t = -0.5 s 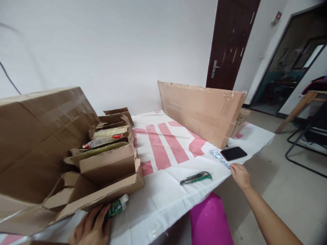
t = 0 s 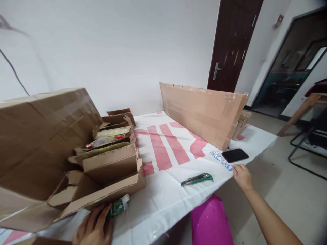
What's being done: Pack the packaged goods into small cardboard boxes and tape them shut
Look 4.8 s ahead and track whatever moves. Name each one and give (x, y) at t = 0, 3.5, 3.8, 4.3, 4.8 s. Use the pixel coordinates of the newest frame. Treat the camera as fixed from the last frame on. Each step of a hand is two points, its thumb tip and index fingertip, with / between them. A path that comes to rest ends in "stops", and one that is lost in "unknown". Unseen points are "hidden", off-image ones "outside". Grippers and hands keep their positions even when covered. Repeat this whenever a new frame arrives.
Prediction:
green and white packet: (117, 207) (108, 178) stops
small taped cardboard box: hidden outside (137, 196) (154, 191) (153, 193)
left hand: (108, 217)/(109, 206) outside outside/(100, 236) (118, 215)/(119, 202) (120, 224)/(121, 212)
right hand: (233, 168)/(231, 167) (164, 215)/(162, 214) (159, 208)/(163, 184) (179, 196)/(179, 186) (192, 177)/(190, 173)

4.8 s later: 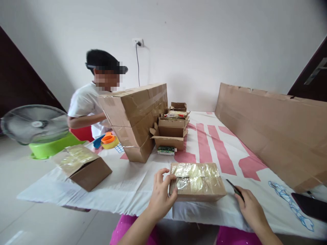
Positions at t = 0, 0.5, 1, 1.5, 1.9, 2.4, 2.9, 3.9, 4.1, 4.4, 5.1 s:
green utility knife: (238, 192) (222, 180) (213, 173) (249, 174) (218, 176) (214, 174) (215, 170) hidden hidden hidden hidden
left hand: (173, 187)/(175, 179) (178, 192)/(193, 188) (178, 192)/(191, 188) (180, 192)/(191, 188) (181, 190)/(188, 187) (181, 189)/(187, 188) (181, 180)/(185, 172) (185, 191)/(190, 190) (187, 195)/(185, 184) (183, 197)/(178, 174) (181, 192)/(178, 162)
right hand: (237, 193)/(235, 187) (218, 179)/(208, 174) (201, 177)/(195, 174) (233, 178)/(224, 177) (209, 176)/(199, 172) (200, 178)/(195, 176) (217, 170)/(210, 163) (211, 187)/(205, 184) (207, 199)/(204, 187) (221, 180)/(221, 182) (219, 179)/(213, 165)

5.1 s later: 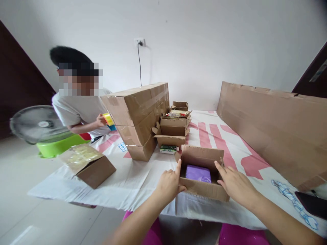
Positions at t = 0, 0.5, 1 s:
left hand: (184, 189)/(180, 161) (185, 190)/(182, 157) (185, 191)/(185, 154)
right hand: (221, 178)/(215, 163) (216, 178)/(221, 157) (222, 177)/(218, 155)

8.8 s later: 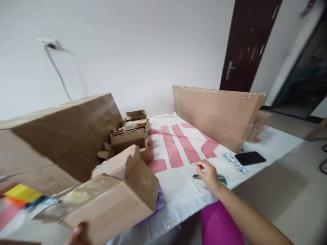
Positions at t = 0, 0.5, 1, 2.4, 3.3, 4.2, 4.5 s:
small taped cardboard box: hidden hidden (102, 194) (116, 180) (102, 169) stops
purple tissue pack: (157, 201) (157, 201) (157, 201) (147, 208) (136, 202) (137, 186) (137, 186)
right hand: (201, 167)/(197, 166) (250, 175)/(245, 173) (223, 172)/(220, 169) (153, 217)/(154, 182) (154, 204)/(152, 193) (155, 208)/(148, 205) (155, 209)/(148, 206)

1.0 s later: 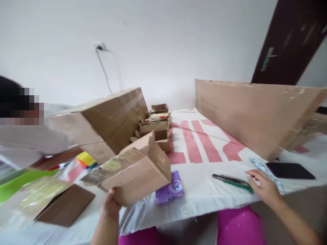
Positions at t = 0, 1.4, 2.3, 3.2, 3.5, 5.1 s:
small taped cardboard box: (134, 174) (144, 164) (135, 153) stops
purple tissue pack: (170, 189) (165, 194) (156, 186) (157, 173) (157, 172) (153, 158)
left hand: (114, 185)/(115, 179) (139, 171)/(137, 162) (156, 200)/(151, 183) (157, 183)/(152, 169) (156, 185)/(152, 170) unknown
right hand: (247, 178)/(244, 174) (171, 203)/(173, 172) (171, 192)/(170, 181) (172, 196)/(167, 191) (172, 196)/(167, 192) (164, 198)/(163, 195)

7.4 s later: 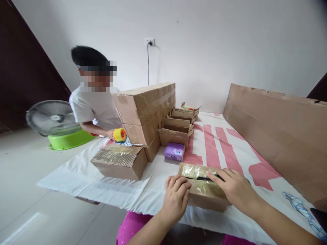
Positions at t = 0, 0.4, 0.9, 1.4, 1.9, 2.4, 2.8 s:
green utility knife: (222, 179) (216, 178) (255, 181) (265, 198) hidden hidden hidden
small taped cardboard box: (203, 186) (203, 186) (206, 186) (209, 188) (208, 192) stops
left hand: (186, 189)/(192, 186) (186, 190)/(192, 187) (186, 191)/(192, 188) (199, 193)/(202, 182) (194, 197)/(197, 200) (192, 197)/(182, 177) (191, 198)/(187, 165)
right hand: (226, 180)/(208, 173) (211, 178)/(200, 172) (240, 184)/(225, 180) (269, 202)/(260, 189) (239, 192)/(230, 186) (233, 187)/(230, 186) (229, 188)/(228, 189)

